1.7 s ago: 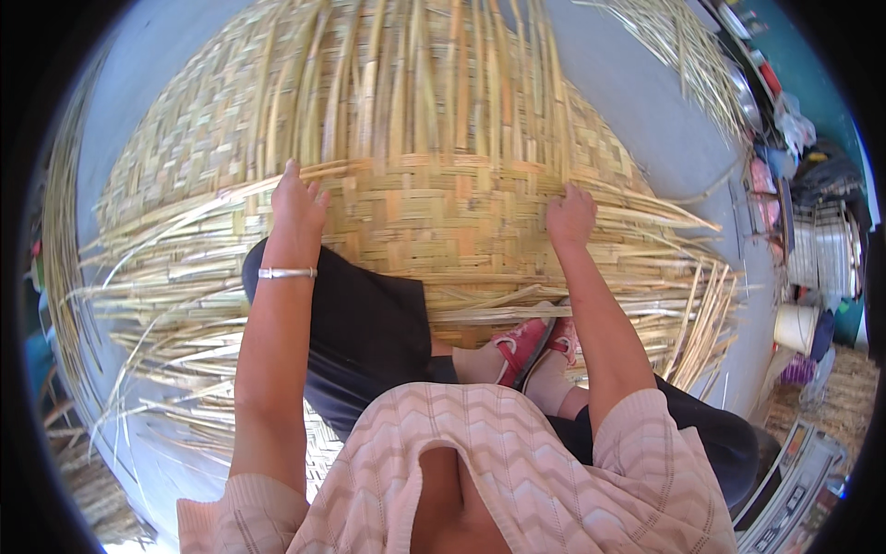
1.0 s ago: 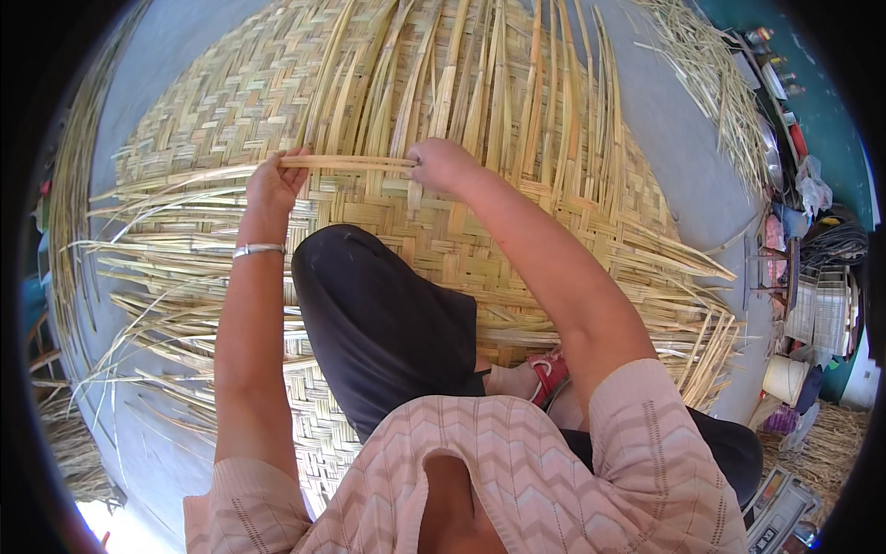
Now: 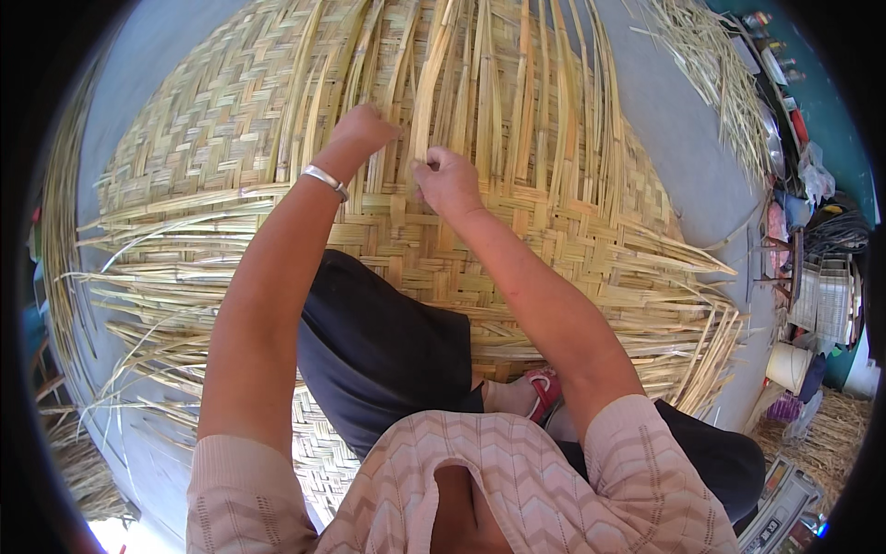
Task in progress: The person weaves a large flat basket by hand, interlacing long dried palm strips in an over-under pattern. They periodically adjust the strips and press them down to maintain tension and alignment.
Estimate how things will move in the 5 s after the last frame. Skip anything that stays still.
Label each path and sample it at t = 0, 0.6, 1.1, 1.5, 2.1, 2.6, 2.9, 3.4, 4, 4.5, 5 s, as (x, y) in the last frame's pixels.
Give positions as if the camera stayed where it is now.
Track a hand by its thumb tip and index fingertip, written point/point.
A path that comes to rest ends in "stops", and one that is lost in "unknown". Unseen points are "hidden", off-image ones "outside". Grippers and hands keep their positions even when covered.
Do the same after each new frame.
long dried palm strip pair: (433, 69) (410, 87) (372, 90) (328, 110) (324, 160) (250, 177) (225, 198) (327, 99) (366, 91) (362, 97) (358, 97)
bunch of flat palm strips: hidden hidden hidden hidden hidden (338, 92) (338, 92) (337, 90) (337, 89) (311, 90) (311, 95)
left hand: (396, 130)/(374, 122) (392, 127)/(396, 128) (371, 132)/(375, 124) (358, 143)/(365, 136) (346, 172)/(350, 168) (176, 171)/(171, 163) (130, 222)/(125, 213) (214, 68)/(214, 46) (330, 124)/(317, 119) (347, 136)/(324, 143) (330, 136)/(325, 140)
right hand: (415, 165)/(421, 176) (401, 172)/(402, 167) (402, 170)/(402, 166) (412, 170)/(408, 157) (418, 204)/(402, 183) (388, 188)/(378, 176) (346, 181)/(345, 176) (345, 162)/(359, 165) (357, 162)/(367, 170) (352, 167)/(368, 172) (349, 166)/(367, 172)

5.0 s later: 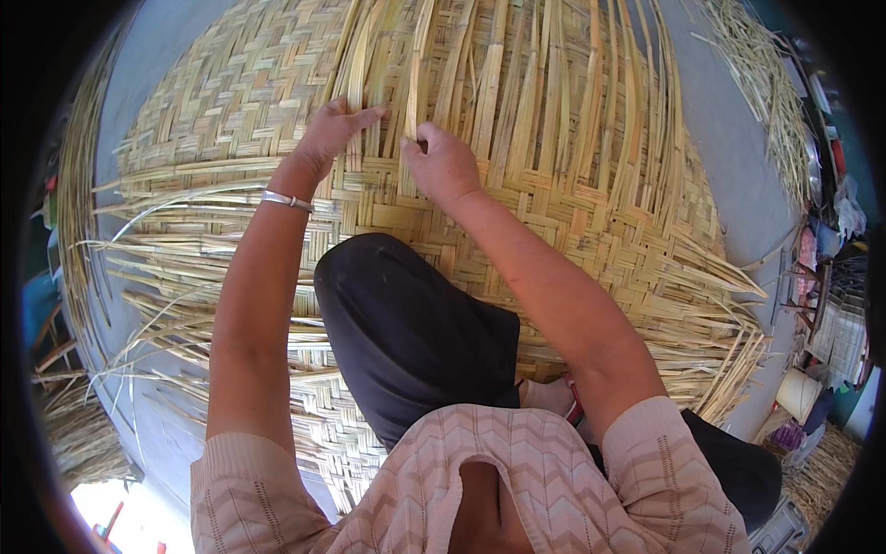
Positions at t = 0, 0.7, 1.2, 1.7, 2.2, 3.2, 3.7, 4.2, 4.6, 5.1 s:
long dried palm strip pair: (417, 69) (389, 72) (366, 90) (355, 81) (345, 81) (283, 134) (273, 145) (225, 177) (326, 77) (352, 81)
left hand: (382, 109)/(375, 112) (378, 95)/(383, 97) (372, 93)/(383, 97) (367, 96)/(366, 95) (346, 95)/(359, 89) (330, 135)/(326, 141) (287, 143)/(287, 145) (133, 198)/(142, 191) (304, 104)/(301, 113) (324, 114)/(322, 117)
right hand: (402, 143)/(420, 150) (391, 144)/(400, 143) (391, 143)/(397, 144) (390, 143)/(402, 146) (391, 141)/(404, 146) (417, 168)/(401, 152) (410, 185)/(403, 172) (330, 160)/(330, 153) (335, 140)/(340, 139) (339, 132)/(348, 134)

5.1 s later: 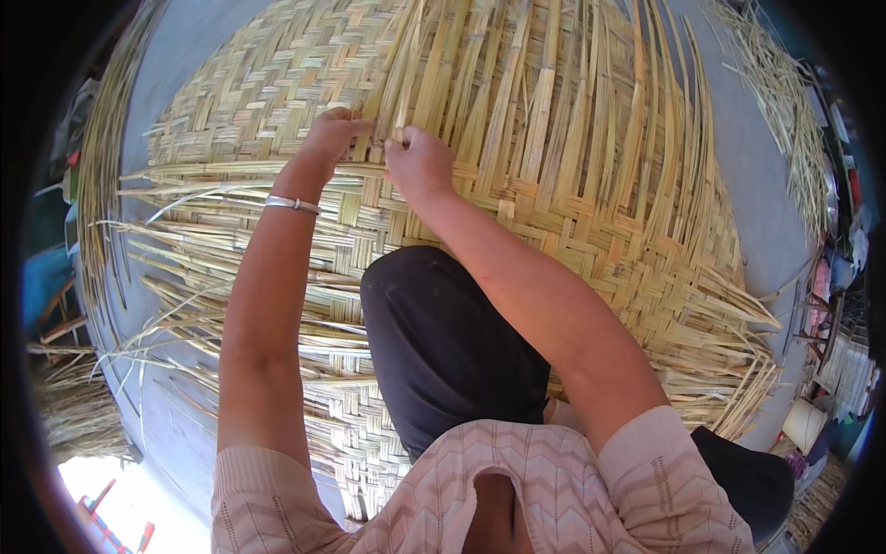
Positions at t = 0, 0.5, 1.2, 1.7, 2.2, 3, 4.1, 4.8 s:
long dried palm strip pair: (404, 90) (371, 107) (360, 131) (345, 132) (345, 132) (342, 145) (307, 167) (296, 173)
narrow bunch of palm strips: (385, 72) (353, 74) (377, 76) (373, 86) stops
left hand: (373, 120)/(370, 123) (359, 118)/(358, 122) (376, 127)/(359, 124) (360, 131)/(360, 131) (352, 131)/(361, 128) (343, 148)/(346, 146) (242, 169)/(236, 166) (173, 214)/(171, 204)
right hand: (388, 140)/(396, 144) (381, 155)/(383, 153) (383, 163)/(387, 153) (386, 150)/(385, 142) (387, 151)/(381, 146) (387, 155)/(382, 148) (391, 191)/(378, 163) (394, 193)/(382, 171)

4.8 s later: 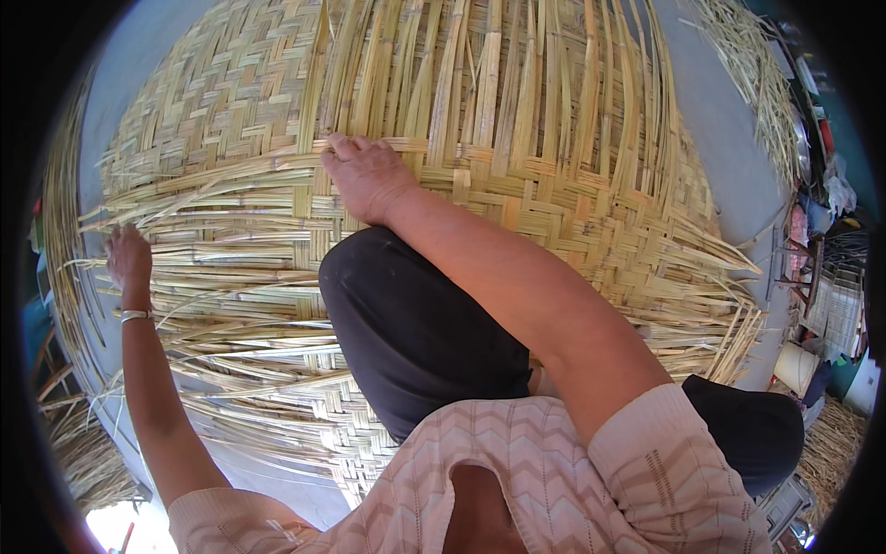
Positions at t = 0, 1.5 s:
left hand: (132, 240)/(130, 230) (336, 160)/(300, 152)
right hand: (346, 179)/(331, 158) (473, 262)/(460, 242)

